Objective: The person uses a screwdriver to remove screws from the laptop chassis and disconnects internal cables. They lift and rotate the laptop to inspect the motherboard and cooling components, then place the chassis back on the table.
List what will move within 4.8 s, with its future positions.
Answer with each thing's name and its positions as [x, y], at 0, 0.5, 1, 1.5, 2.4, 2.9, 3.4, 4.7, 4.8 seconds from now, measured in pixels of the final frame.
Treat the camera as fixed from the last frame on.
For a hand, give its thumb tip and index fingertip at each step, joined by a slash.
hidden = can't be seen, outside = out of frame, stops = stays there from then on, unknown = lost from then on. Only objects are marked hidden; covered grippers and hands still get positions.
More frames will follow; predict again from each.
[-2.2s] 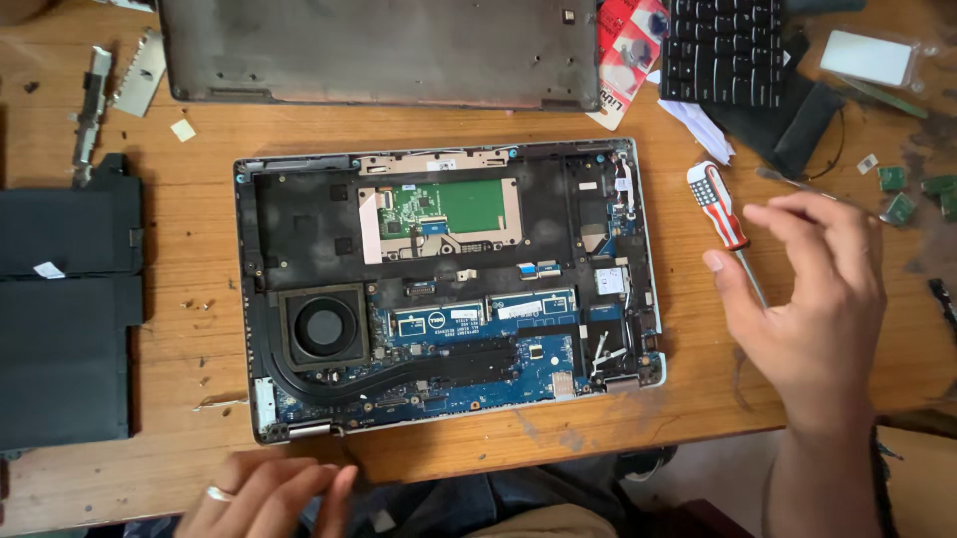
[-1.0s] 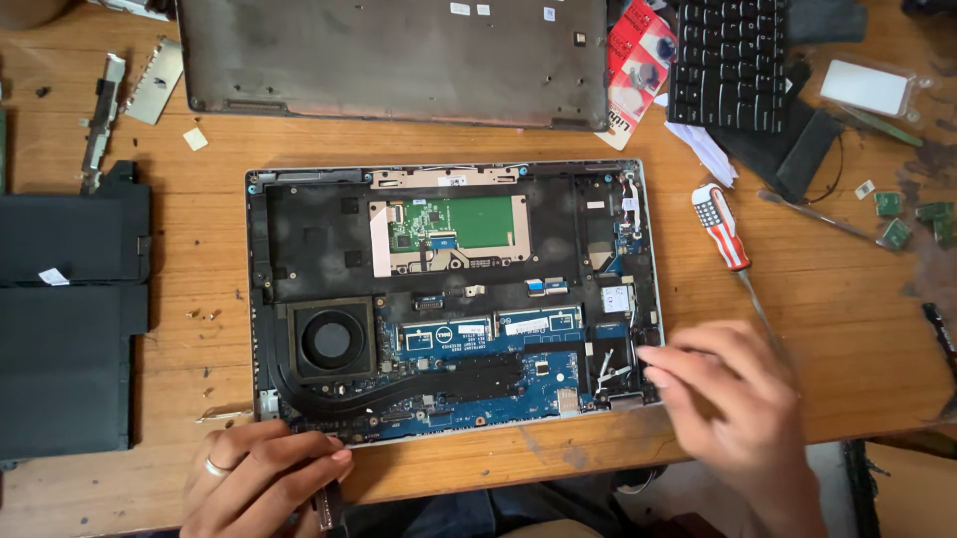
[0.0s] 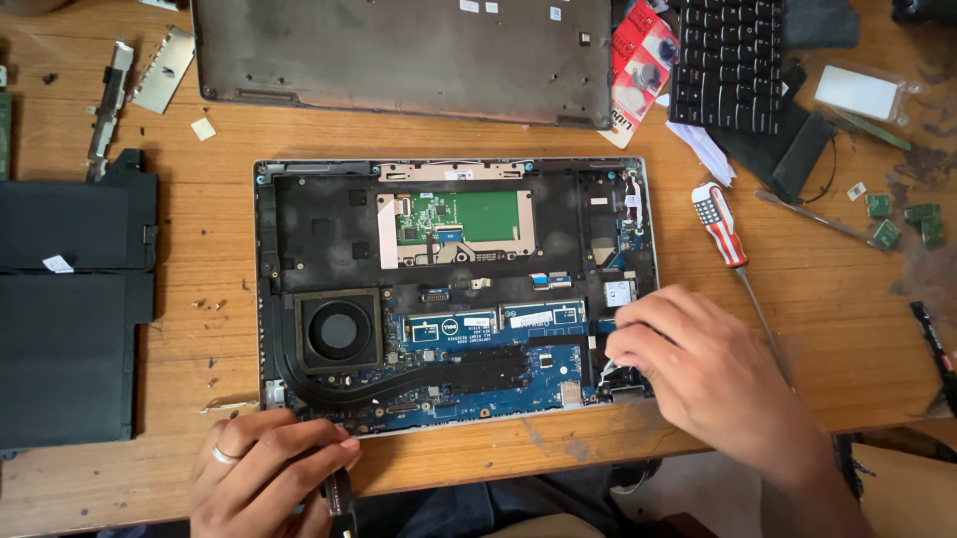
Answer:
stars-and-stripes screwdriver: [739, 267] [739, 267] [739, 267] [739, 267] [746, 268] [875, 282] [831, 260] stops
white antenna cables: [610, 368] [607, 391] [602, 402] [624, 391] stops
left hand: [330, 476]/[345, 436] [336, 476]/[345, 436] [343, 467]/[349, 441] [335, 468]/[349, 438] [331, 488]/[353, 464] [445, 369]/[474, 324] [665, 295]/[697, 266] [663, 289]/[688, 274] [660, 285]/[690, 272]
right hand: [632, 358]/[626, 352] [635, 400]/[633, 402] [616, 420]/[614, 421] [682, 331]/[689, 324] [718, 258]/[746, 260] [841, 294]/[842, 259] [816, 271]/[828, 230] [814, 265]/[819, 232] [815, 265]/[817, 233]

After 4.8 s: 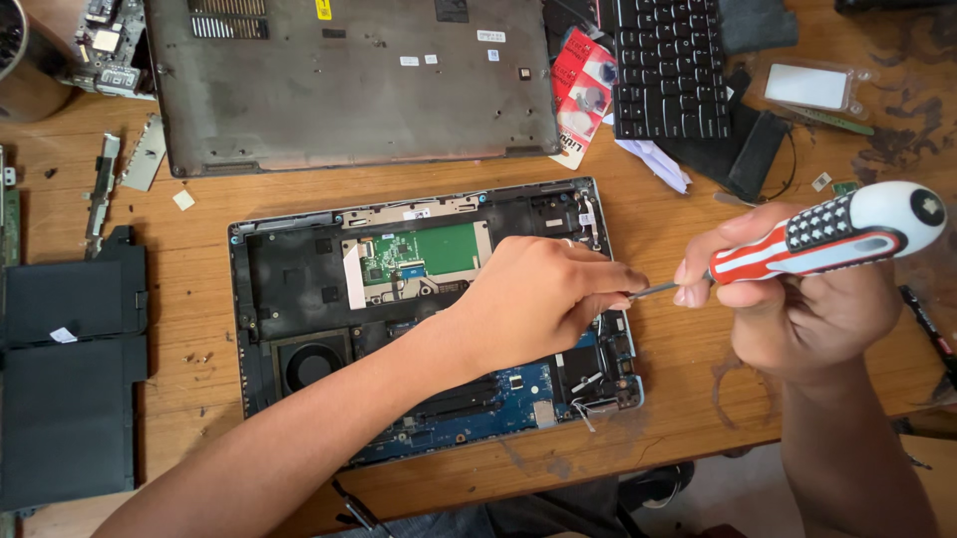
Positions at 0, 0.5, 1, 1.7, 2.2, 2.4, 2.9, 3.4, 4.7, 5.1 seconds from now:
stars-and-stripes screwdriver: [740, 263] [724, 269] [721, 315] [723, 282] [723, 279] [730, 267] [752, 255] [843, 230] [791, 249] [778, 286]
left hand: [610, 302]/[637, 288] [607, 311]/[626, 292] [616, 325]/[622, 302] [638, 325]/[639, 296] [642, 325]/[628, 289] [628, 311]/[606, 297] [629, 309]/[624, 286] [609, 315]/[618, 306] [368, 375]/[371, 357] [166, 475]/[150, 473]
right hand: [731, 272]/[733, 240] [701, 319]/[699, 243] [717, 296]/[665, 309] [651, 296]/[659, 286] [645, 295]/[659, 269] [658, 285]/[650, 274] [669, 278]/[663, 257] [737, 266]/[739, 248] [697, 277]/[699, 268] [697, 295]/[693, 298]

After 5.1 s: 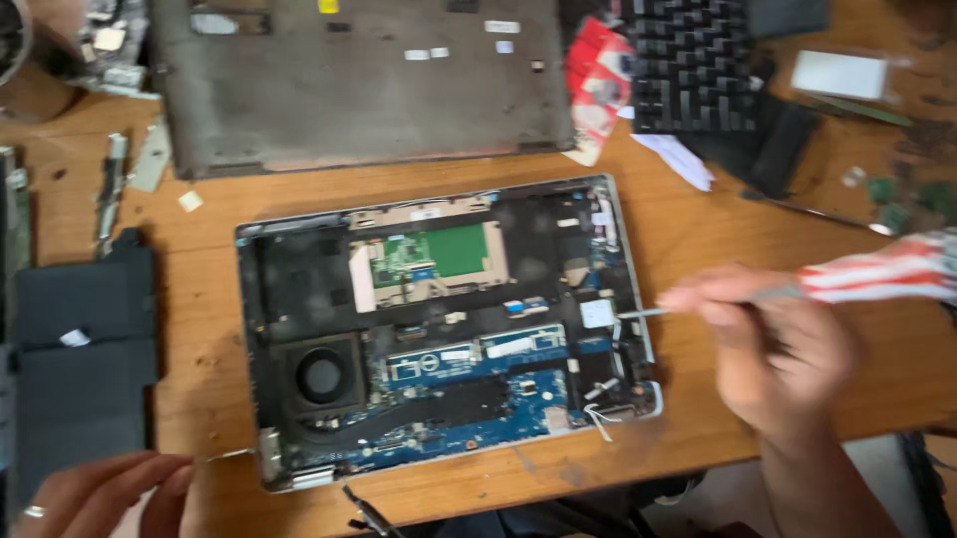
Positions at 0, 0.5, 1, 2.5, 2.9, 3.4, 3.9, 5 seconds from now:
stars-and-stripes screwdriver: [808, 285] [779, 274] [754, 265] [717, 264] stops
left hand: [188, 462]/[173, 461] [187, 478]/[181, 467] [175, 440]/[164, 435] [567, 376]/[604, 307] [557, 374]/[596, 319] [561, 369]/[588, 324] [563, 368]/[591, 321] [569, 365]/[587, 326]
right hand: [720, 294]/[716, 297] [730, 301]/[732, 296] [751, 303]/[759, 304] [644, 309]/[648, 301] [639, 319]/[641, 309] [640, 319]/[642, 315] [644, 323]/[651, 313] [643, 318]/[647, 308]

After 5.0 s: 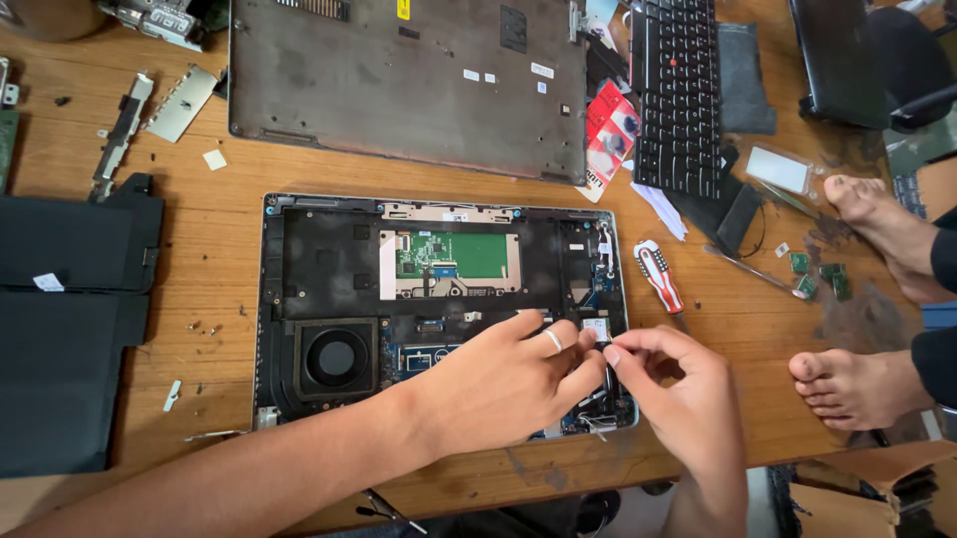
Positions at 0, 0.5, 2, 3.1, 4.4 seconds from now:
small green wireless card with white label: [595, 329] [595, 329] [632, 306] [544, 354] [188, 348]
white antenna cables: [592, 424] [592, 424] [592, 424] hidden [607, 395]
left hand: [561, 388]/[582, 352] [557, 387]/[583, 349] [558, 397]/[559, 342] [523, 382]/[519, 350] [252, 412]/[224, 380]
right hand: [614, 351]/[617, 343] [611, 344]/[615, 347] [645, 310]/[653, 297] [553, 380]/[562, 365] [634, 362]/[619, 347]

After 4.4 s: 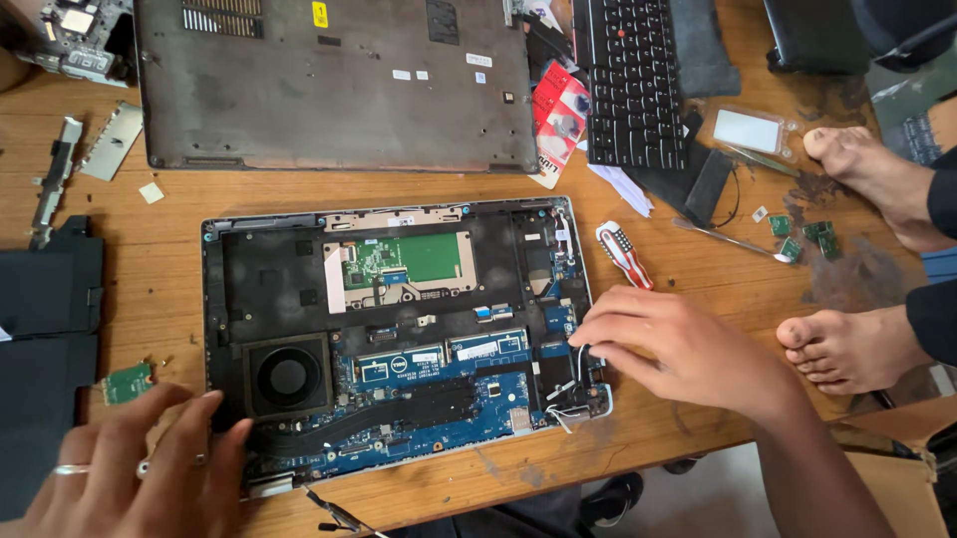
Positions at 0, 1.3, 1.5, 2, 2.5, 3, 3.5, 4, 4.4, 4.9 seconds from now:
white antenna cables: [570, 392] [572, 407] [573, 419] [569, 446] [595, 456] [610, 499] [614, 499] [594, 497] [613, 444] [613, 444]
left hand: [228, 439]/[196, 410] [245, 447]/[222, 424] [245, 448]/[223, 425] [245, 438]/[215, 409] [255, 443]/[220, 408] [256, 436]/[225, 404] [287, 477]/[223, 404] [281, 507]/[201, 414] [252, 421]/[196, 370] [230, 414]/[202, 357]
right hand: [599, 355]/[584, 341] [607, 397]/[610, 403] [618, 431]/[619, 436] [619, 444]/[623, 465] [684, 508]/[669, 490] [569, 448]/[564, 439] [583, 449]/[582, 443] [581, 457]/[572, 446] [610, 377]/[609, 304] [625, 377]/[619, 329]

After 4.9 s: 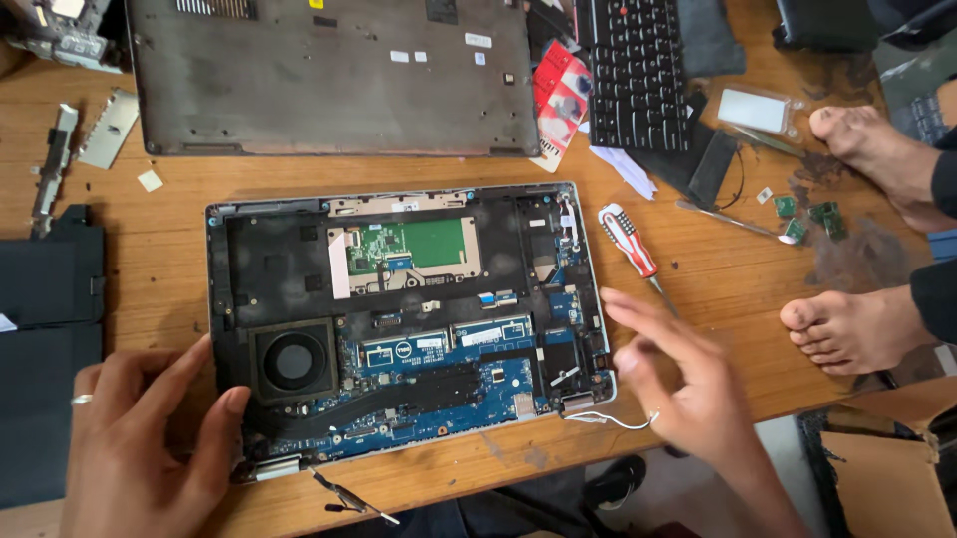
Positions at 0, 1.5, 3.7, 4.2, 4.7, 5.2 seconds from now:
stars-and-stripes screwdriver: [652, 276] [790, 382] hidden [736, 376] [762, 387] [756, 382]
left hand: [233, 399]/[204, 344] [230, 396]/[194, 343] [171, 337]/[185, 315] [643, 403]/[669, 362] [676, 403]/[676, 388] [663, 402]/[681, 388]
right hand: [626, 358]/[619, 310] [793, 395]/[787, 363] unknown

